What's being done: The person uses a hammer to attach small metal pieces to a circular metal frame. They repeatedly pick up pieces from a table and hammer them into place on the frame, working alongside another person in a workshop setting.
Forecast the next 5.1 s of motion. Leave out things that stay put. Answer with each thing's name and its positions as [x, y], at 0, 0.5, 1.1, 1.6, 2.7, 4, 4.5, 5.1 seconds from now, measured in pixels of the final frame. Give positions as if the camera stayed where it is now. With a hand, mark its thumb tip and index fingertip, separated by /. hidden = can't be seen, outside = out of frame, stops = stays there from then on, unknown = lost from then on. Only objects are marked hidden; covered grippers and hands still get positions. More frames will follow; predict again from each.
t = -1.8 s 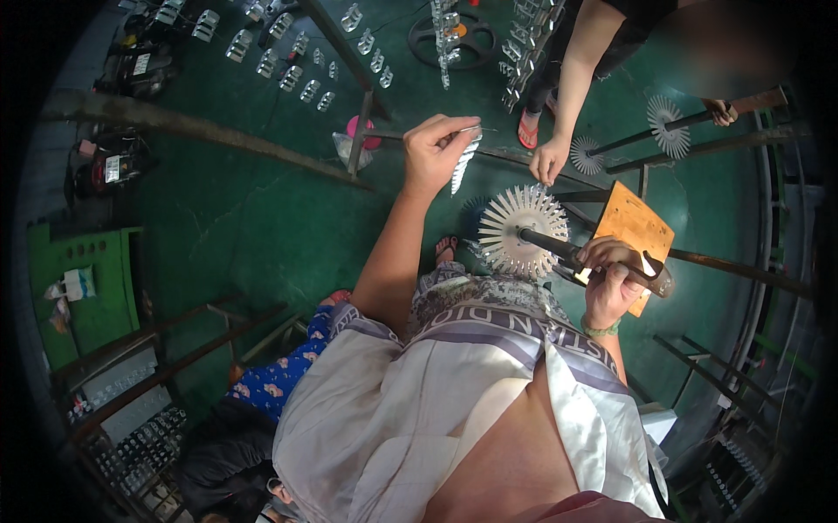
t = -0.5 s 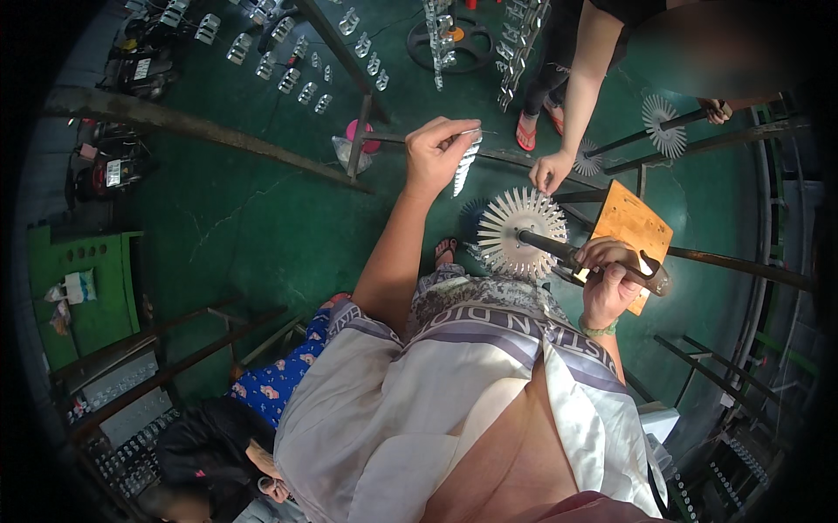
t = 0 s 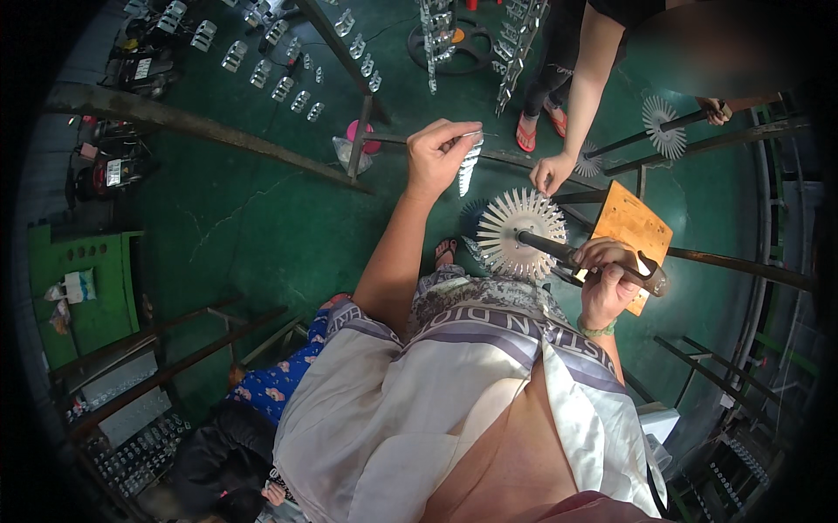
metal rack pole with spoked disc and hook: [537, 243] [537, 243] [546, 244] [562, 245] [570, 248] [578, 251] stops
wire string of shiny metal pieces: [469, 165] [492, 144] [514, 171] [551, 143] [562, 129] [560, 120] stops
left hand: [473, 137]/[475, 126] [491, 132]/[496, 123] [538, 126]/[545, 118] [579, 94]/[580, 87] [578, 76]/[579, 68] [586, 64]/[579, 59] [580, 50]/[578, 46] [575, 52]/[574, 49]
right hand: [614, 269]/[598, 263] [611, 269]/[596, 263] [610, 268]/[595, 264] [614, 265]/[598, 263] [612, 262]/[597, 261] [597, 249]/[591, 255] stops

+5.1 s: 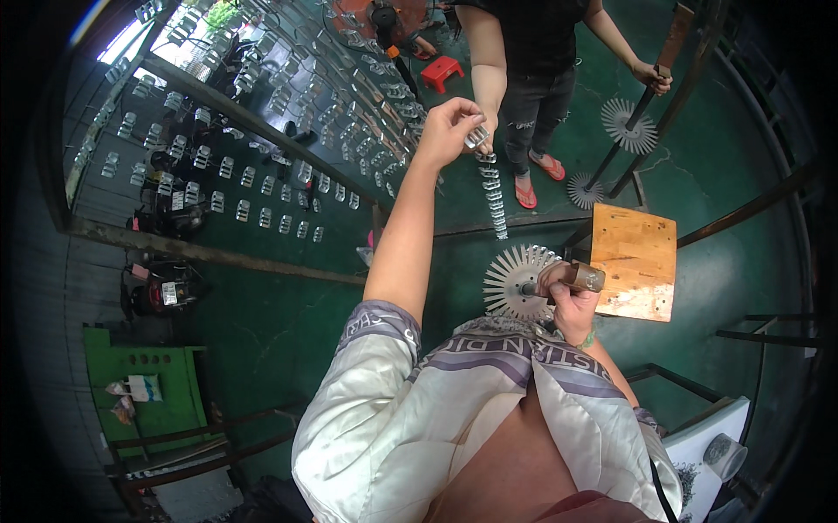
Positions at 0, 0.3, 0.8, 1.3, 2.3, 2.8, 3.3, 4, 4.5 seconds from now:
left hand: [480, 118]/[479, 116] [477, 121]/[477, 116] [487, 132]/[487, 127] [489, 142]/[492, 137] [470, 124]/[472, 114] [465, 115]/[467, 111] [456, 107]/[460, 104] [448, 98]/[451, 94] [443, 95]/[446, 90]

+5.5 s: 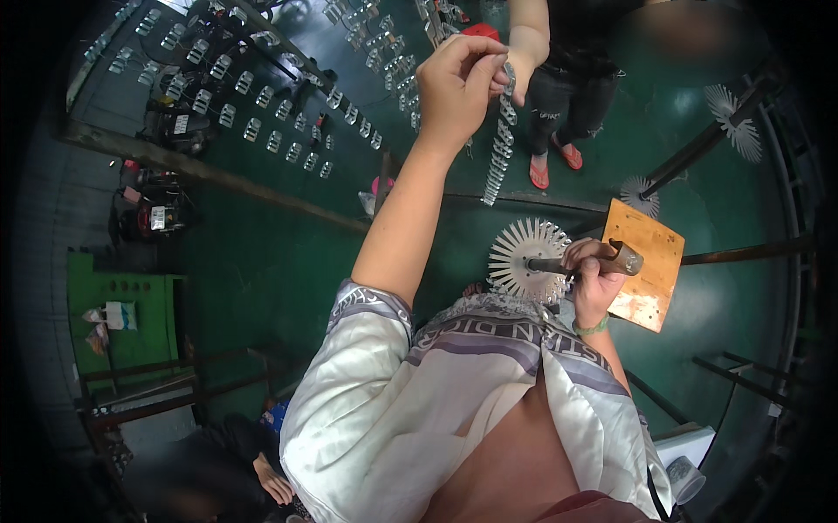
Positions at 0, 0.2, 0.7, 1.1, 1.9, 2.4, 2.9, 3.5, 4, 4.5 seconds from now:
metal rack pole with spoked disc and hook: [542, 265] [536, 265] [521, 259] [514, 254] [512, 249] [517, 244] [518, 242] [518, 240] stops
wire string of shiny metal pieces: [504, 144] [495, 154] [484, 197] [464, 222] [479, 266] [482, 261] [486, 270] stops
left hand: [496, 56]/[498, 53] [491, 78]/[495, 74] [472, 156]/[476, 153] [460, 209]/[461, 207] [465, 243]/[469, 243] [471, 245]/[474, 245] [482, 258]/[486, 257] [486, 258]/[490, 258] [488, 262]/[492, 262] [488, 260]/[489, 253]
right hand: [586, 257]/[580, 261] [592, 263]/[581, 263] [601, 260]/[588, 261] [599, 242]/[587, 249] [585, 217]/[584, 227] [595, 210]/[587, 224] [597, 210]/[590, 227] [596, 210]/[590, 226] [600, 208]/[592, 221] [600, 211]/[594, 231]

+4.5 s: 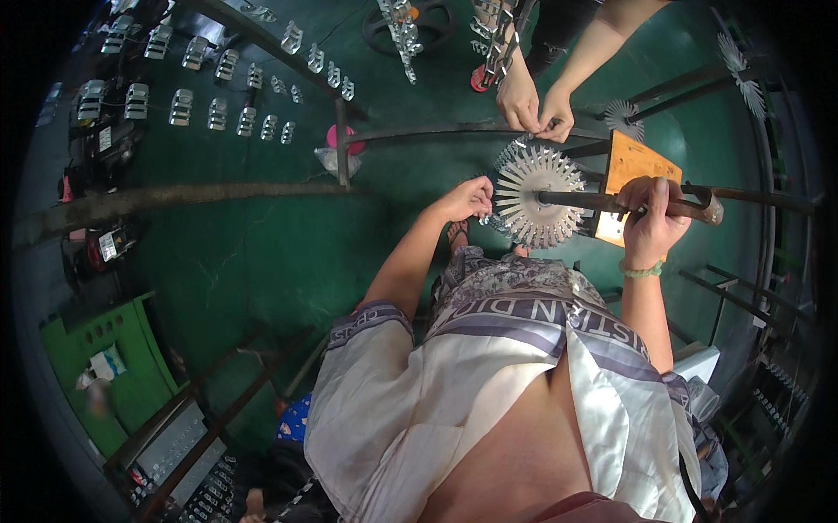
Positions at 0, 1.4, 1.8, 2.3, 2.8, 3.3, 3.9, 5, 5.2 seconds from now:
metal rack pole with spoked disc and hook: [558, 197] [564, 206] [563, 206] [561, 207] [562, 214] stops
left hand: [486, 206]/[486, 199] [495, 212]/[485, 207] [492, 215]/[482, 210] [493, 219]/[481, 216] [492, 220]/[486, 213] [488, 218]/[483, 210] [491, 218]/[484, 214] [492, 216]/[477, 215] [492, 217]/[476, 216]
right hand: [658, 177]/[648, 197] [661, 186]/[649, 202] [660, 183]/[646, 198] [651, 181]/[639, 190] [644, 184]/[634, 193] [647, 181]/[635, 191] [640, 184]/[632, 190] [637, 185]/[627, 195] [625, 190]/[629, 198]

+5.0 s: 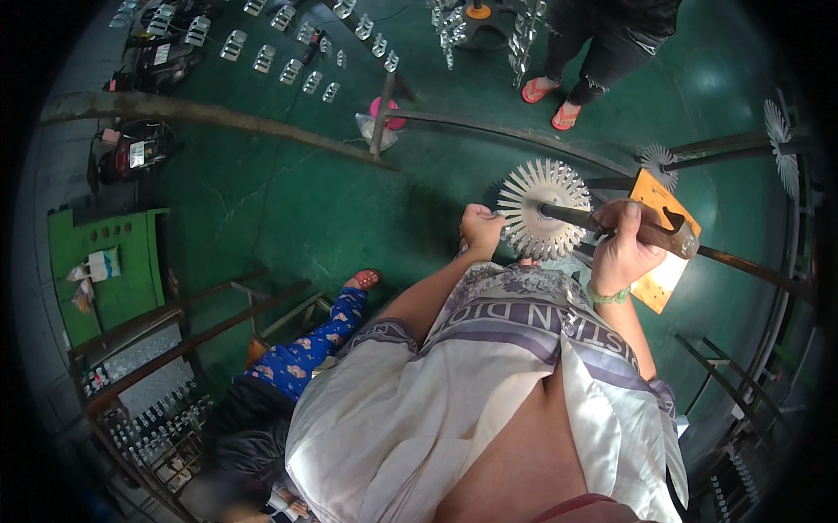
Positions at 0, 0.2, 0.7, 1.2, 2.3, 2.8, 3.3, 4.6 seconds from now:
metal rack pole with spoked disc and hook: [559, 213] [557, 214] [553, 218] [548, 221] [546, 225] [560, 231] stops
wire string of shiny metal pieces: hidden hidden hidden hidden hidden [211, 65] [183, 20] [201, 28]
left hand: [501, 216]/[487, 212] [500, 217]/[486, 212] [500, 217]/[486, 213] [502, 217]/[489, 213] [494, 210]/[484, 202] [200, 68]/[193, 67] unknown

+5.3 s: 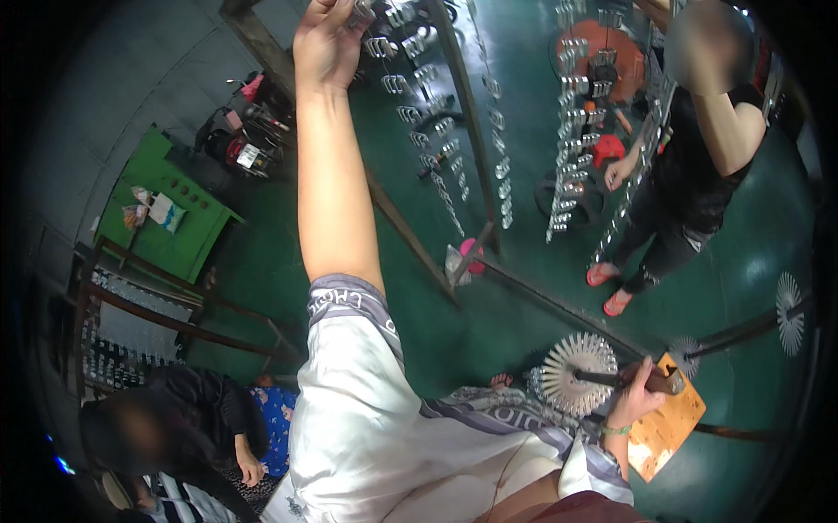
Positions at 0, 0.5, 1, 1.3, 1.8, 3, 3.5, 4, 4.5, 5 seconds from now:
metal rack pole with spoked disc and hook: [591, 377] [590, 370] [584, 365] [582, 363] [581, 361] hidden [579, 359] stops
wire string of shiny metal pieces: [414, 128] [504, 270] [533, 369] [535, 373] [537, 378] [537, 380] [538, 379] [535, 375] stops
left hand: outside [492, 231]/[491, 229] [532, 344]/[533, 338] [535, 359]/[535, 355] [536, 365]/[536, 362] [539, 365]/[539, 363] [540, 365]/[541, 363] [534, 359]/[534, 355] [528, 363]/[530, 361] [527, 366]/[532, 366]
right hand: [644, 359]/[637, 370] [658, 363]/[646, 373] [662, 363]/[649, 370] stops

